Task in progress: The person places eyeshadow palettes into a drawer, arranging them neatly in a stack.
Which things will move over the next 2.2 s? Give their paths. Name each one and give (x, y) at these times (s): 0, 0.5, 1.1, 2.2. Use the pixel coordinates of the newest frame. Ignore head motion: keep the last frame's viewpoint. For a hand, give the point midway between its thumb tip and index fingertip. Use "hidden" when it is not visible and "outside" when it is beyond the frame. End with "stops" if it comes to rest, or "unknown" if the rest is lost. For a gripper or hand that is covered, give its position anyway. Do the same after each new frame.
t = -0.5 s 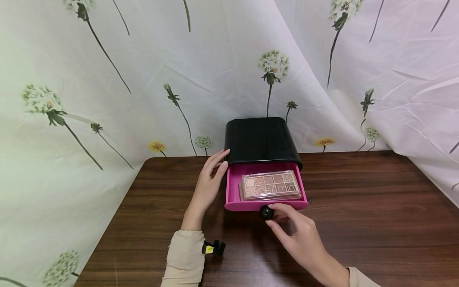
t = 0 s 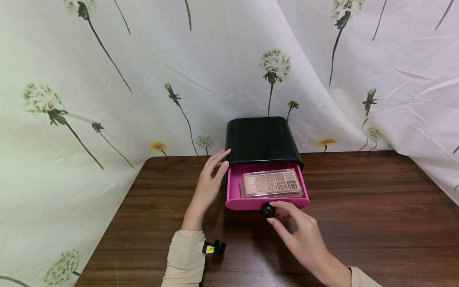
clear eyeshadow palette with lettering: (272, 183) (272, 176) (270, 168) hidden
pink drawer with black knob: (268, 191) (268, 185) (266, 179) (265, 171)
right hand: (260, 212) (260, 205) (258, 193) (256, 178)

